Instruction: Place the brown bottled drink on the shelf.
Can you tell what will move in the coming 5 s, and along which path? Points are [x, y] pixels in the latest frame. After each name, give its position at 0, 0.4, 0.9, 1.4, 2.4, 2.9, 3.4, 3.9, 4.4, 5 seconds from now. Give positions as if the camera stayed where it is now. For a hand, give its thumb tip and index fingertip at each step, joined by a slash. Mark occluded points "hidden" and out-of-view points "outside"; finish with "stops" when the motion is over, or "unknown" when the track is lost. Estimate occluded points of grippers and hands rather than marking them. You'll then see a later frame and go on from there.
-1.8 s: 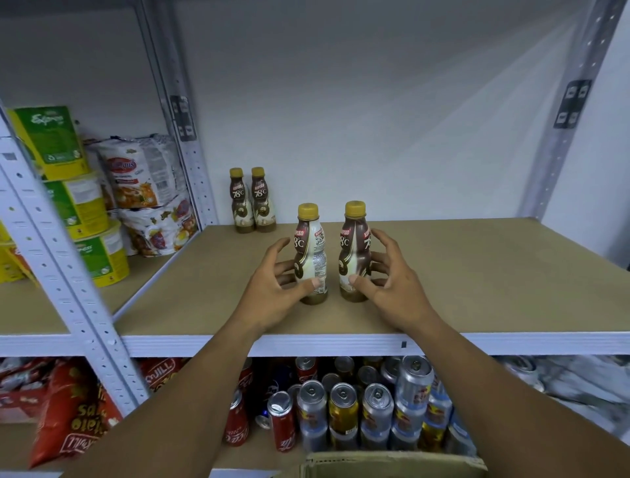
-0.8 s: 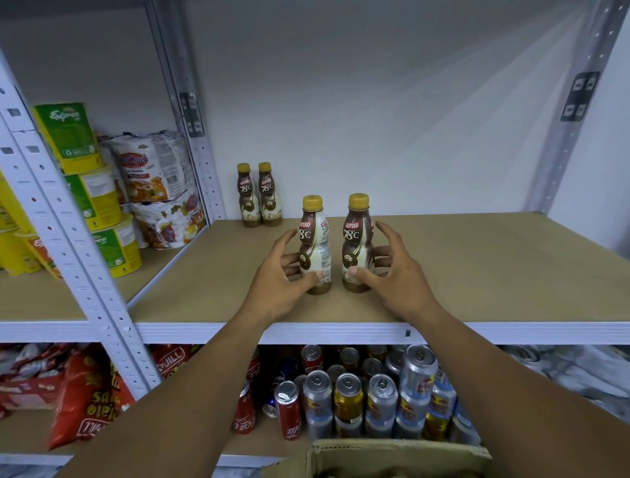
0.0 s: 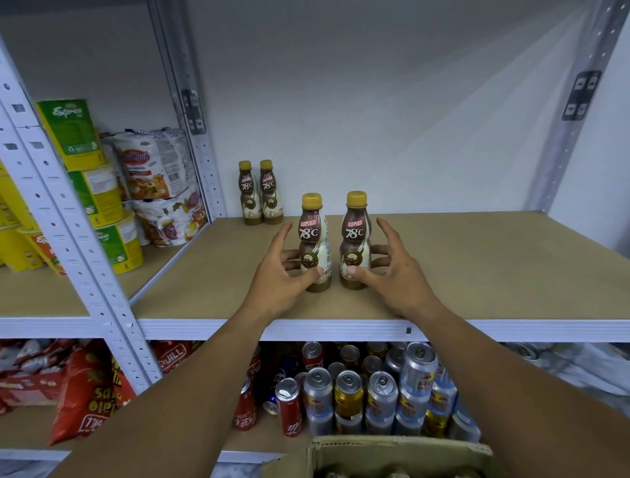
brown coffee bottle with yellow cap: [314, 243] [313, 243] [313, 243] [315, 244] [316, 244] [316, 244] [315, 244] [316, 243] [327, 222] [336, 196]
brown coffee bottle with yellow cap: [355, 240] [356, 241] [353, 241] [350, 242] [351, 243] [349, 244] [350, 242] [349, 240] [354, 219] [359, 194]
left hand: [324, 270]/[290, 219] [323, 268]/[289, 219] [323, 270]/[290, 220] [327, 273]/[290, 220] [326, 272]/[291, 221] [325, 272]/[291, 221] [330, 267]/[296, 216] [324, 242]/[315, 187] [331, 221]/[324, 177] [338, 194]/[332, 159]
right hand: [346, 268]/[378, 215] [348, 268]/[377, 217] [344, 270]/[375, 215] [344, 272]/[371, 217] [344, 273]/[370, 219] [343, 273]/[371, 218] [344, 269]/[369, 216] [342, 243]/[353, 186] [349, 221]/[359, 175] [355, 190]/[365, 157]

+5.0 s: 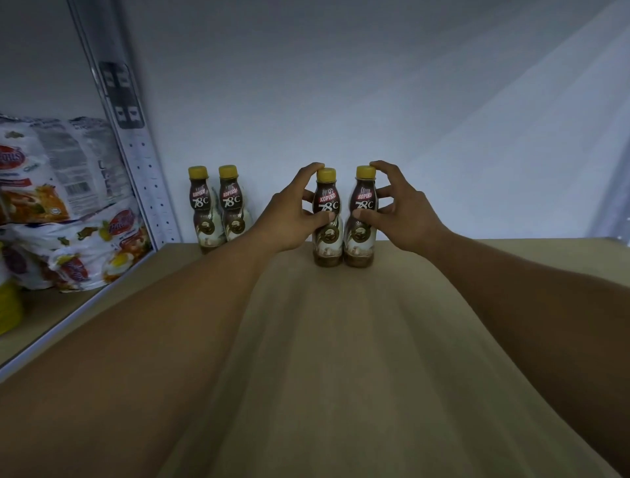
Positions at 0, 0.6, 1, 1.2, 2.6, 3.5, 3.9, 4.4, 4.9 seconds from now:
left hand: [331, 214]/[322, 163] [329, 209]/[319, 160] [327, 208]/[318, 160] [327, 208]/[318, 159] [332, 207]/[321, 158] [370, 337]/[351, 304] outside outside outside
right hand: [356, 210]/[370, 161] [352, 206]/[365, 160] [349, 206]/[359, 159] [349, 206]/[360, 159] [353, 209]/[367, 159] [393, 357]/[398, 321] outside outside outside

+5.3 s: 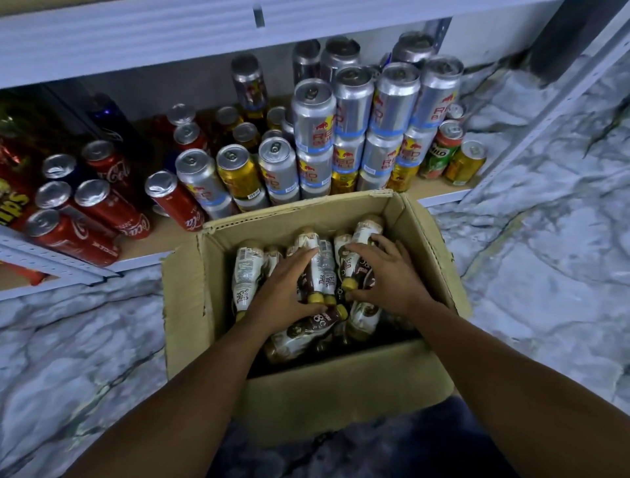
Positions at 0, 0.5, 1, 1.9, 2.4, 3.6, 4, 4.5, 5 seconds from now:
brown coffee bottle with yellow cap: [311, 265] [312, 254] [299, 234] [295, 209] outside outside outside outside outside
brown coffee bottle with yellow cap: [359, 252] [364, 242] [368, 225] [383, 215] outside outside outside outside outside
left hand: [328, 307]/[315, 246] [327, 270]/[298, 220] [313, 230]/[287, 193] [302, 188]/[282, 164] unknown
right hand: [347, 294]/[347, 244] [353, 258]/[362, 223] [357, 221]/[366, 192] [377, 178]/[408, 148] unknown

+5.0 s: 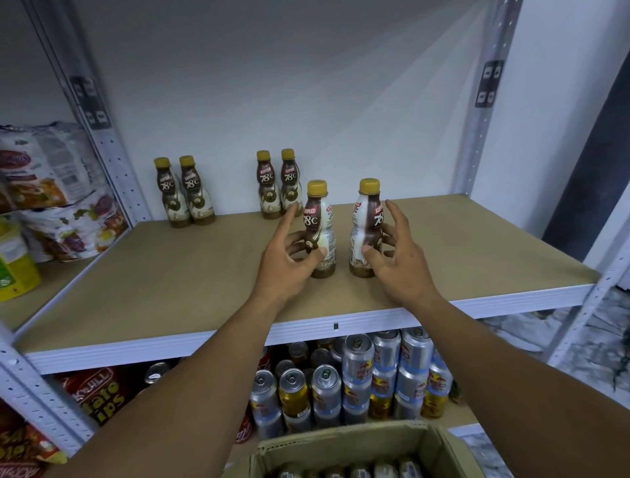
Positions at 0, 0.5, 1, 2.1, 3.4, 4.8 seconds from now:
brown coffee bottle with yellow cap: [319, 230] [317, 230] [318, 230] [323, 231] [325, 230] [361, 180]
brown coffee bottle with yellow cap: [366, 229] [365, 229] [365, 229] [357, 230] [359, 229] [382, 179]
left hand: [324, 250]/[293, 201] [327, 249]/[291, 197] [327, 252]/[286, 197] [331, 257]/[291, 199] [335, 229]/[329, 172] [365, 182]/[355, 144]
right hand: [363, 245]/[388, 199] [358, 248]/[383, 204] [357, 250]/[386, 203] [353, 251]/[384, 205] [350, 231]/[368, 172] [379, 181]/[391, 142]

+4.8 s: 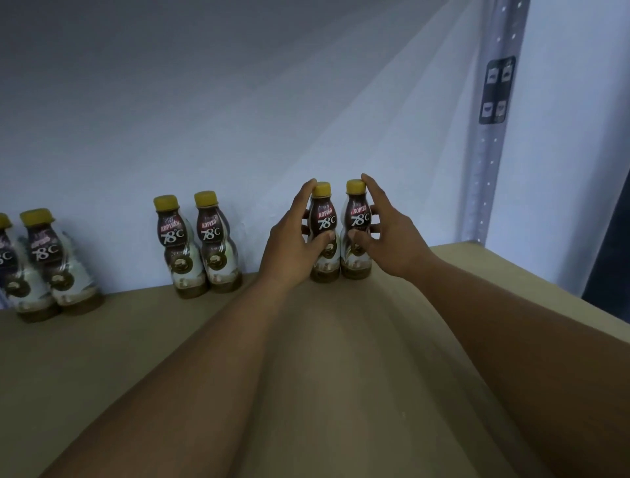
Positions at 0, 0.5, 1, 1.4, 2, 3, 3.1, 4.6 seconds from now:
brown coffee bottle with yellow cap: [324, 233] [323, 230] [313, 230] [314, 230] [314, 230] [313, 230] [313, 230] [302, 258]
brown coffee bottle with yellow cap: [356, 230] [354, 227] [347, 227] [345, 225] [345, 226] [345, 226] [344, 226] [340, 256]
left hand: [331, 234]/[310, 179] [329, 231]/[304, 178] [319, 231]/[292, 180] [317, 232]/[292, 182] [319, 236]/[292, 187] [315, 238]/[290, 189] [315, 238]/[292, 189] [308, 379]/[287, 325]
right hand: [352, 232]/[364, 174] [351, 229]/[367, 176] [342, 228]/[363, 178] [343, 229]/[361, 182] [344, 233]/[362, 187] [343, 238]/[357, 191] [343, 238]/[356, 191] [368, 399]/[365, 347]

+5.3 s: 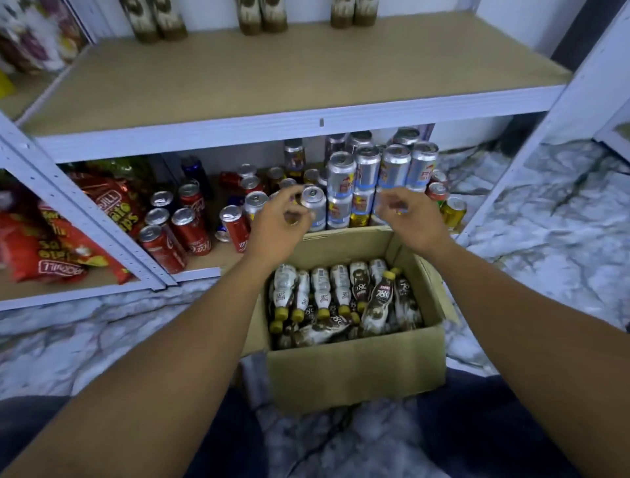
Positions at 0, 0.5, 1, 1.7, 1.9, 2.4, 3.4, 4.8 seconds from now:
brown coffee bottle with yellow cap: [283, 290] [283, 290] [285, 293] [287, 281] [295, 275] [299, 229] [294, 60] [294, 65]
brown coffee bottle with yellow cap: [379, 304] [379, 304] [375, 307] [364, 295] [363, 282] [370, 230] outside outside
left hand: [313, 215]/[304, 190] [307, 284]/[291, 257] [301, 301]/[288, 264] [300, 260]/[285, 246] [308, 251]/[294, 245] [311, 207]/[300, 182] outside [308, 62]/[269, 4]
right hand: [377, 207]/[378, 194] [370, 257]/[376, 245] [374, 276]/[380, 261] [350, 269]/[359, 257] [356, 260]/[364, 254] [357, 197]/[361, 188] outside [340, 70]/[365, 19]

